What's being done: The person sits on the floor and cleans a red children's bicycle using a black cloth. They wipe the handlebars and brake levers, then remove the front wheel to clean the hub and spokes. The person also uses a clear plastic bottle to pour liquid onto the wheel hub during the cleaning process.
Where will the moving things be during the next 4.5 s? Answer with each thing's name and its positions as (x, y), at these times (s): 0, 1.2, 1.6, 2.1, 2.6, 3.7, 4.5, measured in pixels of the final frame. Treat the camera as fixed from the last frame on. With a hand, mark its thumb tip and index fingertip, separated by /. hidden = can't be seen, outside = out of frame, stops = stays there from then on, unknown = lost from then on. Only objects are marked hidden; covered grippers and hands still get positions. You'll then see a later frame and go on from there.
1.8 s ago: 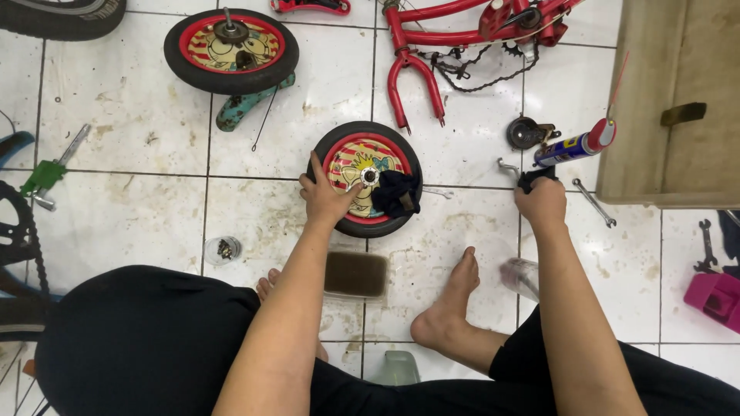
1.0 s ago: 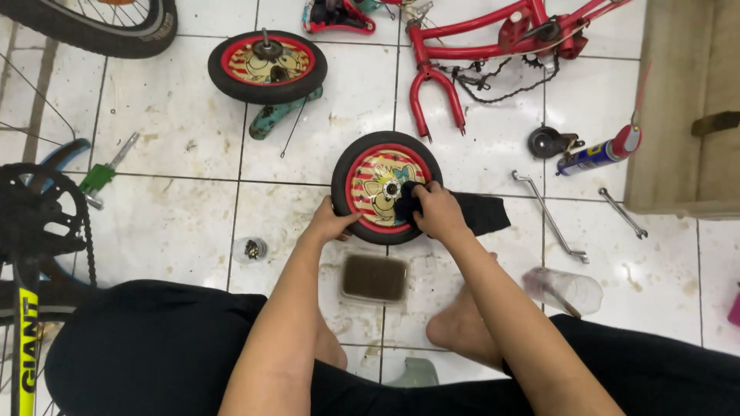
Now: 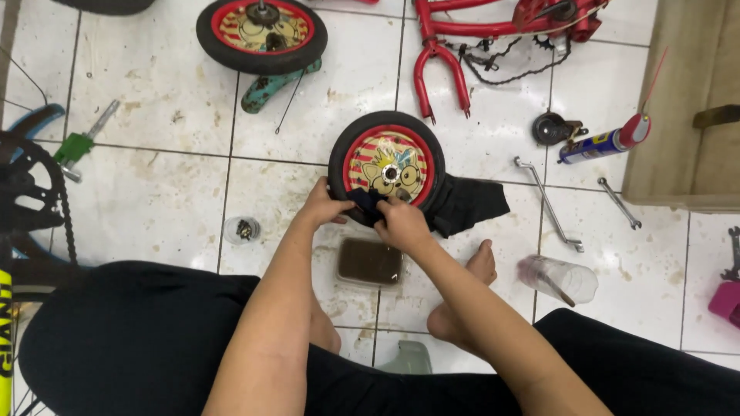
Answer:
small red-rimmed cartoon wheel: (386, 169) (382, 173) (385, 174) (391, 168) (393, 162) (385, 165) (370, 168)
crumpled dark navy rag: (367, 206) (379, 209) (379, 209) (379, 209) (379, 209) (352, 148) (400, 166)
clear cut plastic bottle cup: (557, 280) (547, 255) (474, 222) (438, 265) (431, 266) stops
small wooden-handled paintbrush: (554, 287) (562, 261) (495, 233) (444, 275) (429, 278) stops
left hand: (353, 208)/(335, 185) (347, 189)/(328, 176) (363, 196)/(324, 165) (361, 184)/(337, 167) (373, 191)/(340, 165) (330, 153)/(336, 168) (328, 149)/(332, 162)
right hand: (379, 226)/(377, 212) (570, 247)/(566, 243) (502, 216)/(497, 206) (451, 251)/(445, 247) (448, 264)/(435, 245) (359, 173)/(355, 157) (407, 171)/(412, 165)

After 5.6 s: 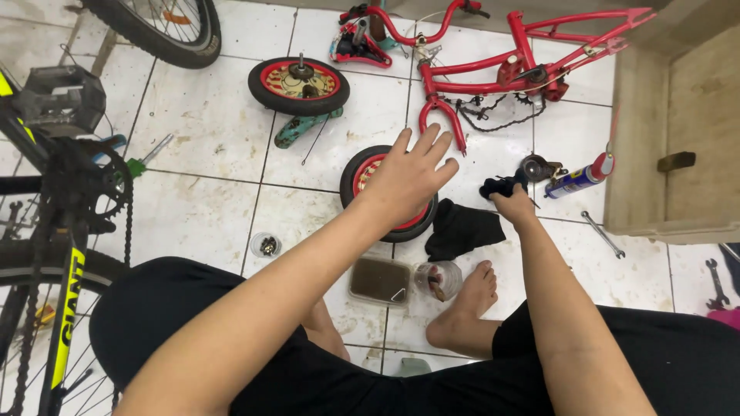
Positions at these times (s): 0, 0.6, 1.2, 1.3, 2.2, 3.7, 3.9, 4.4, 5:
clear cut plastic bottle cup: (438, 280) (438, 280) (438, 280) (438, 280) (438, 280) (433, 226) (408, 202) (386, 168) (385, 164)
small wooden-handled paintbrush: (437, 288) (437, 288) (437, 288) (437, 288) (437, 288) (442, 225) (417, 198) (393, 169) (394, 161)
left hand: (424, 186)/(444, 164) (393, 192)/(405, 174) (384, 194)/(394, 173) (381, 193)/(389, 172) (368, 185)/(373, 171) (363, 231)/(369, 176) (385, 233)/(397, 174) (366, 191)/(379, 148) (372, 185)/(384, 142)
right hand: (491, 196)/(512, 181) (386, 166)/(392, 121) (419, 184)/(424, 179) (437, 207)/(439, 202) (425, 222)/(430, 222) (450, 217)/(442, 207) (428, 193)/(420, 179) (394, 174)/(402, 159) (397, 162)/(399, 154)

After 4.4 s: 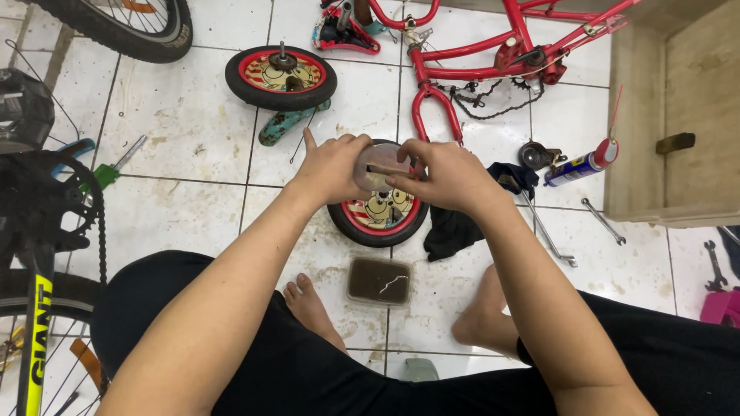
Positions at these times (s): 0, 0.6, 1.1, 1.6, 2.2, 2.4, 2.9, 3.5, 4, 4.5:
clear cut plastic bottle cup: (382, 169) (381, 165) (385, 153) (363, 151) (348, 166) (347, 163) (344, 175) (282, 177) (279, 186) (279, 186)
small wooden-handled paintbrush: (391, 172) (392, 164) (401, 144) (406, 155) (391, 143) (384, 147) (380, 165) (398, 150) (374, 166) (382, 149)
left hand: (361, 196)/(373, 147) (367, 190)/(379, 141) (380, 185)/(378, 127) (351, 205)/(339, 130) (339, 200)/(335, 142) (337, 196)/(333, 144) (345, 198)/(330, 154) (307, 192)/(272, 168) (303, 233)/(284, 226) (337, 203)/(324, 200)
right hand: (392, 179)/(401, 161) (396, 165)/(397, 156) (390, 150)/(400, 139) (404, 161)/(399, 150) (394, 149)/(394, 144) (384, 154)/(379, 150) (382, 163)/(376, 159) (414, 139)/(407, 144) (380, 162)/(373, 161) (386, 153)/(382, 149)

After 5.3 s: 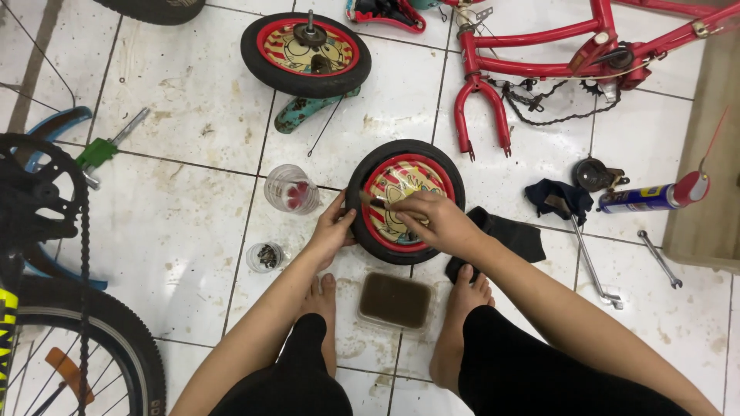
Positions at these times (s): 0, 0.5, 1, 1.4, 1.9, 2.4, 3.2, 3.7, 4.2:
small wooden-handled paintbrush: (391, 206) (401, 225) (405, 229) (412, 236) (441, 240) (458, 227) (475, 196) (478, 208) (416, 179)
right hand: (396, 212)/(390, 204) (403, 230)/(395, 224) (410, 234)/(403, 229) (417, 236)/(411, 232) (435, 238)/(435, 236) (452, 228)/(451, 225) (473, 205)/(472, 200) (468, 209)/(468, 206) (417, 189)/(412, 177)

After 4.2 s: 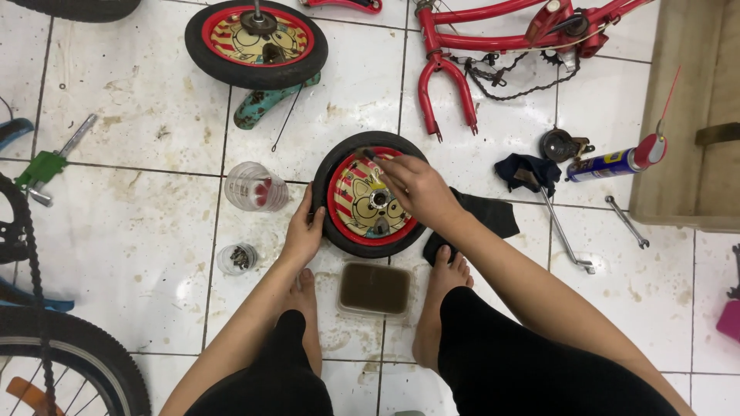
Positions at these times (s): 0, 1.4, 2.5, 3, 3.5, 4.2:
small wooden-handled paintbrush: (382, 165) (398, 239) (351, 204) (392, 145) (369, 169) (436, 154)
right hand: (383, 175)/(377, 163) (398, 240)/(398, 238) (345, 209)/(346, 203) (384, 156)/(383, 150) (377, 179)/(369, 171) (433, 163)/(428, 154)

